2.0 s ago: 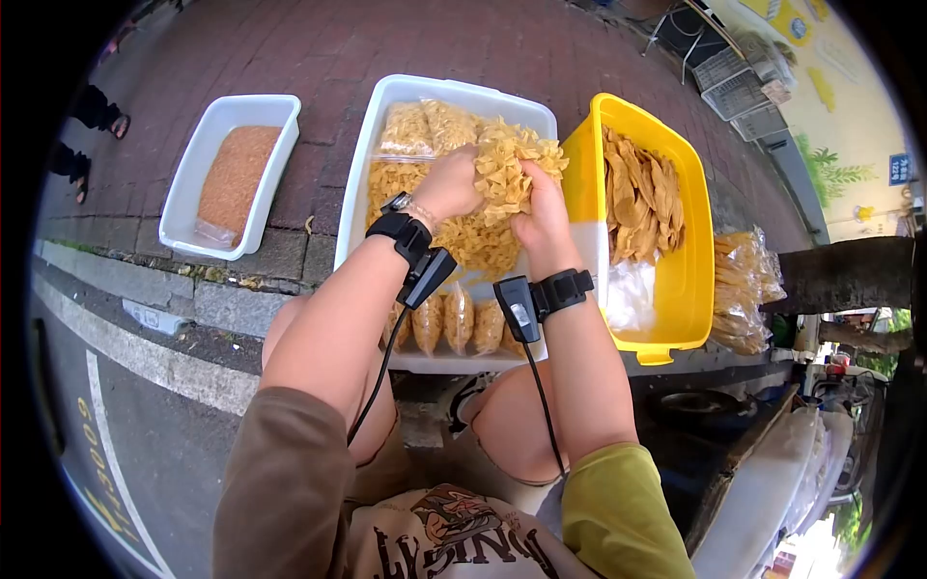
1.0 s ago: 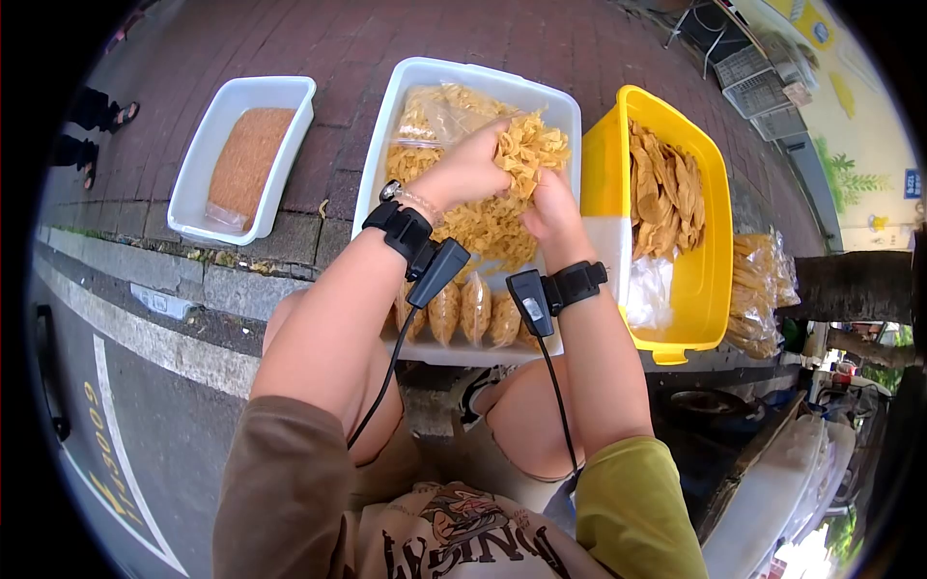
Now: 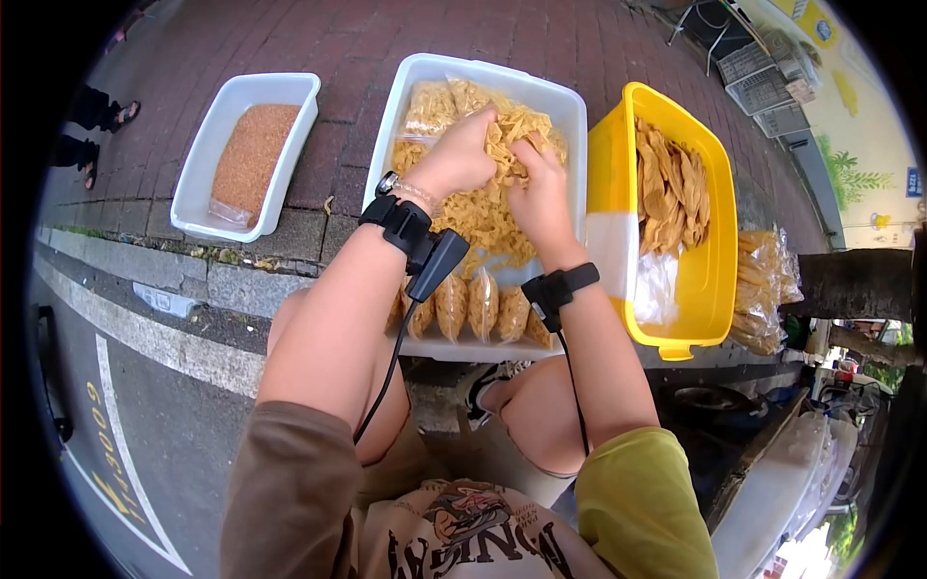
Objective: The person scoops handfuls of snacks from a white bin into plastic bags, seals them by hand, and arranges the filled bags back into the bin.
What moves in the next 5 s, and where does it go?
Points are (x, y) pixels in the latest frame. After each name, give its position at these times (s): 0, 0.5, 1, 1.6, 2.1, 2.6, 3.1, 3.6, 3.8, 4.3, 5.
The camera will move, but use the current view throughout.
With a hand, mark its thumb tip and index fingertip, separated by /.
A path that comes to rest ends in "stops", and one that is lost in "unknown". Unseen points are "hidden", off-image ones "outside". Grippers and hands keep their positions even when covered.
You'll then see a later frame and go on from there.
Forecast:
clear zip bag of yellow snacks: (498, 148) (512, 165) (480, 156) (501, 166) (498, 136) (472, 163) (496, 137) (500, 146) (493, 151) (482, 129) (542, 130)
handful of yellow snack flakes: (516, 139) (518, 162) (492, 147) (518, 152) (509, 124) hidden hidden hidden hidden hidden hidden
left hand: (483, 154)/(494, 102) (483, 178)/(530, 146) (464, 143)/(477, 124) (487, 173)/(526, 129) (480, 141)/(504, 94) (525, 191)/(551, 176) (470, 128)/(496, 91) (477, 136)/(510, 94) (472, 132)/(496, 96) (516, 172)/(552, 143) (547, 116)/(517, 100)
right hand: (520, 170)/(513, 144) (505, 193)/(505, 194) (500, 181)/(506, 142) (500, 197)/(503, 188) (505, 167)/(511, 134) (482, 208)/(478, 197) (529, 150)/(543, 114) (538, 144)/(538, 98) (519, 151)/(519, 97) (486, 198)/(481, 176) (594, 152)/(578, 119)

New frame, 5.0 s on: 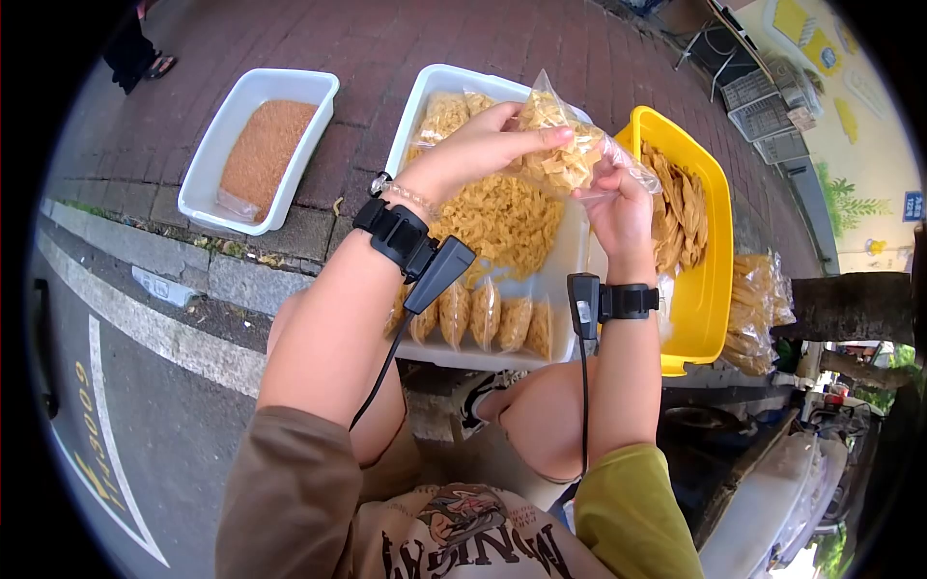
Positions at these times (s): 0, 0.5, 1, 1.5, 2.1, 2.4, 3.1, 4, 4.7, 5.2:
clear zip bag of yellow snacks: (562, 148) (547, 144) (551, 140) (548, 137) (562, 151) (520, 213) (506, 194) (492, 162) (467, 141) (465, 118)
left hand: (572, 135)/(540, 118) (557, 135)/(536, 110) (570, 119)/(557, 123) (549, 118)/(533, 116) (544, 122)/(500, 101) (562, 181)/(525, 148) (513, 164)/(521, 160) (467, 150)/(470, 139) (428, 135)/(437, 122) (431, 123)/(435, 106)
right hand: (608, 171)/(595, 140) (596, 177)/(576, 133) (578, 173)/(562, 121) (595, 152)/(570, 122) (612, 141)/(580, 139) (516, 192)/(517, 193) (507, 193)/(511, 182) (498, 192)/(501, 184) (445, 217)/(499, 202) (472, 219)/(510, 209)

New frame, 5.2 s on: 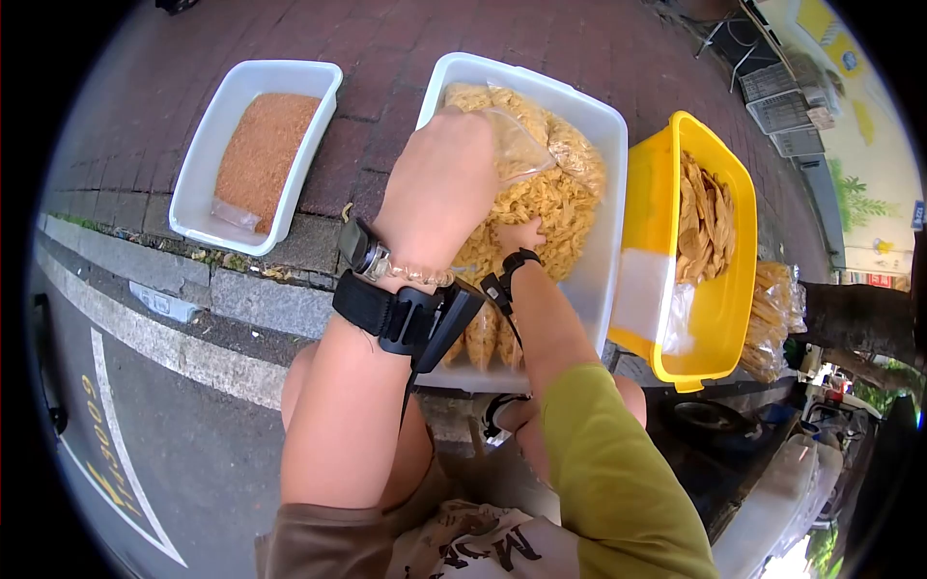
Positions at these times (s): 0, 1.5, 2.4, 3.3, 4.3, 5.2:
clear zip bag of yellow snacks: (514, 148) (568, 227) (555, 276) (557, 219) (576, 207) (559, 184)
handful of yellow snack flakes: (521, 217) (602, 203) (555, 260) (567, 204) hidden hidden
left hand: (473, 154)/(475, 127) (557, 217)/(567, 184) (547, 263)/(582, 239) (552, 194)/(566, 161) (560, 178)/(565, 162) (550, 153)/(546, 127)
right hand: (496, 227)/(536, 215) (595, 223)/(610, 184) (559, 264)/(562, 259) (547, 239)/(564, 198) (594, 219)/(605, 193) (611, 191)/(583, 188)

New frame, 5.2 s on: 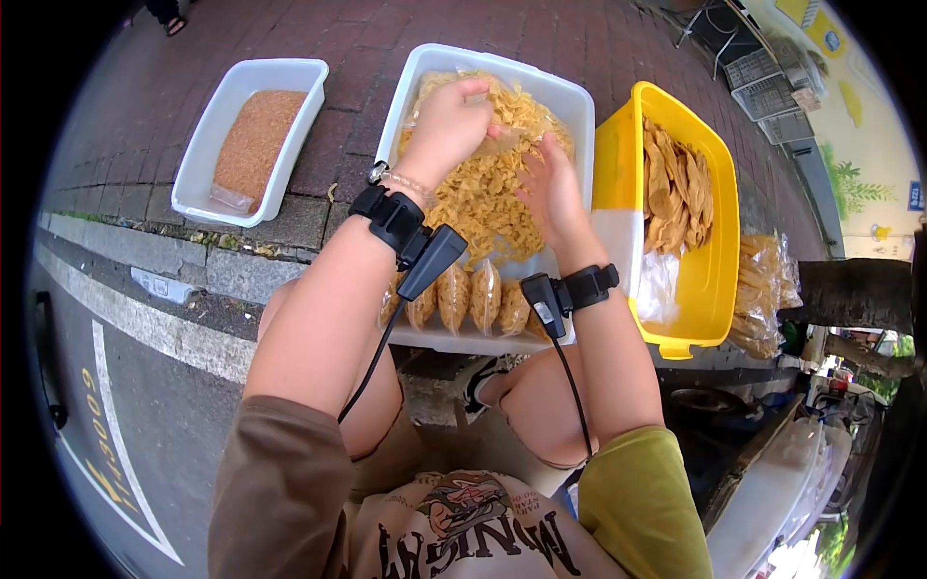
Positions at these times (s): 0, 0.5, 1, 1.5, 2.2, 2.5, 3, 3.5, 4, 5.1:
clear zip bag of yellow snacks: (500, 127) (516, 132) (508, 151) (495, 139) (511, 155) (512, 167) (504, 156) (475, 176) (499, 139) (444, 131)
left hand: (485, 98)/(486, 82) (499, 120)/(504, 98) (507, 136)/(528, 112) (487, 105)/(505, 95) (505, 130)/(533, 119) (525, 122)/(544, 115) (505, 125)/(518, 127) (482, 121)/(497, 130) (483, 113)/(511, 98) (410, 100)/(418, 95)
right hand: (549, 129)/(534, 140) (531, 136)/(541, 105) (495, 166)/(499, 148) (511, 161)/(518, 138) (503, 161)/(507, 157) (527, 154)/(525, 148) (501, 167)/(497, 154) (486, 162)/(492, 156) (489, 164)/(488, 152) (434, 221)/(497, 203)

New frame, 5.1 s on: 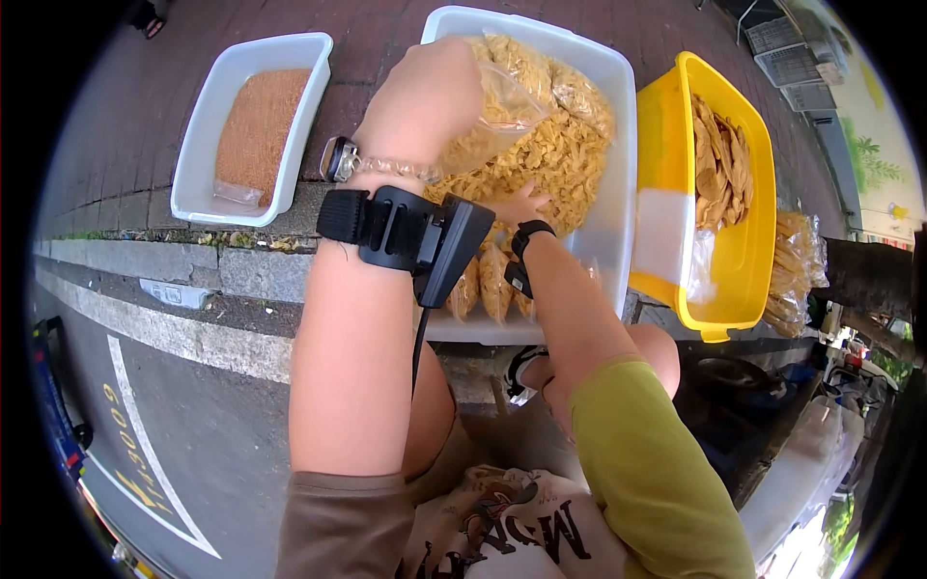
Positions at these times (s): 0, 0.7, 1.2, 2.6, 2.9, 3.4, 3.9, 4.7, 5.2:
clear zip bag of yellow snacks: (495, 113) (509, 108) (535, 92) (557, 147) (567, 159) (575, 165) (525, 166) (568, 162) (564, 167)
handful of yellow snack flakes: hidden (502, 180) (558, 211) (593, 142) (588, 145) (585, 143) hidden hidden (595, 172)
left hand: (453, 76)/(458, 68) (461, 83)/(471, 65) (484, 80)/(500, 52) (551, 144)/(562, 114) (565, 151)/(587, 106) (569, 142)/(590, 119) (631, 157)/(614, 147) (645, 182)/(637, 168) (557, 133)/(572, 103)
right hand: (469, 201)/(535, 178) (482, 195)/(508, 170) (545, 184)/(556, 164) (596, 160)/(604, 120) (589, 169)/(588, 140) (587, 170)/(592, 147) (603, 170)/(601, 145) (650, 158)/(670, 140) (580, 186)/(620, 126)

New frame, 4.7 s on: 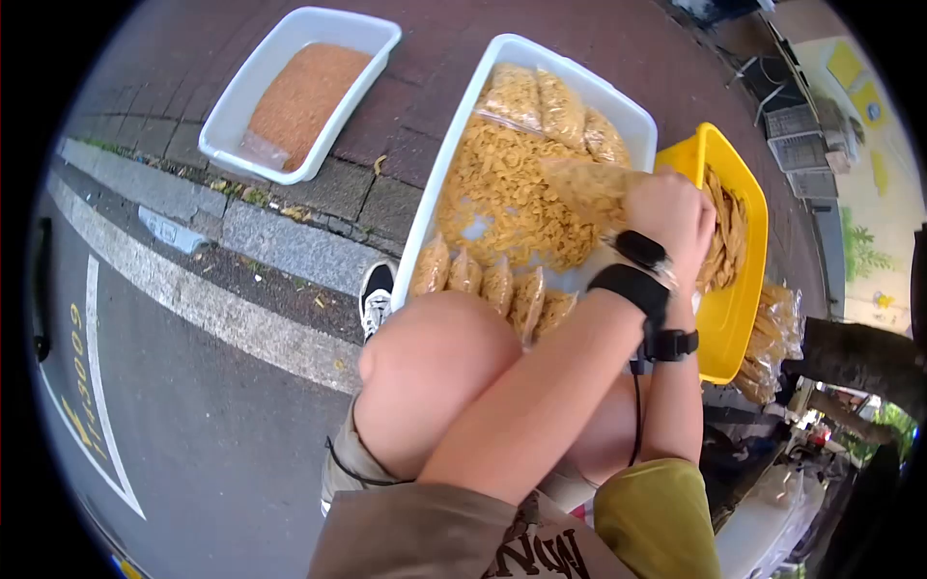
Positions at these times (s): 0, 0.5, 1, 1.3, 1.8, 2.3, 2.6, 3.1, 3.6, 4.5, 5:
clear zip bag of yellow snacks: (597, 191) (602, 188) (571, 181) (585, 182) (597, 176) (585, 188) (604, 179) (630, 199) (641, 213) (630, 220) (639, 173)
left hand: (662, 218)/(656, 205) (600, 159)/(614, 140) (577, 171)/(606, 147) (589, 153)/(613, 132) (596, 144)/(604, 120) (602, 148)/(610, 128) (617, 157)/(633, 142) (664, 182)/(657, 128) (692, 211)/(659, 167) (679, 185)/(655, 170) (659, 170)/(654, 124)
right hand: (666, 202)/(685, 190) (614, 203)/(656, 162) (566, 199)/(574, 170) (590, 194)/(597, 162) (662, 161)/(632, 140) (579, 205)/(610, 157) (594, 197)/(611, 166) (650, 202)/(650, 178) (690, 184)/(700, 171) (680, 164)/(665, 162) (689, 176)/(691, 173)

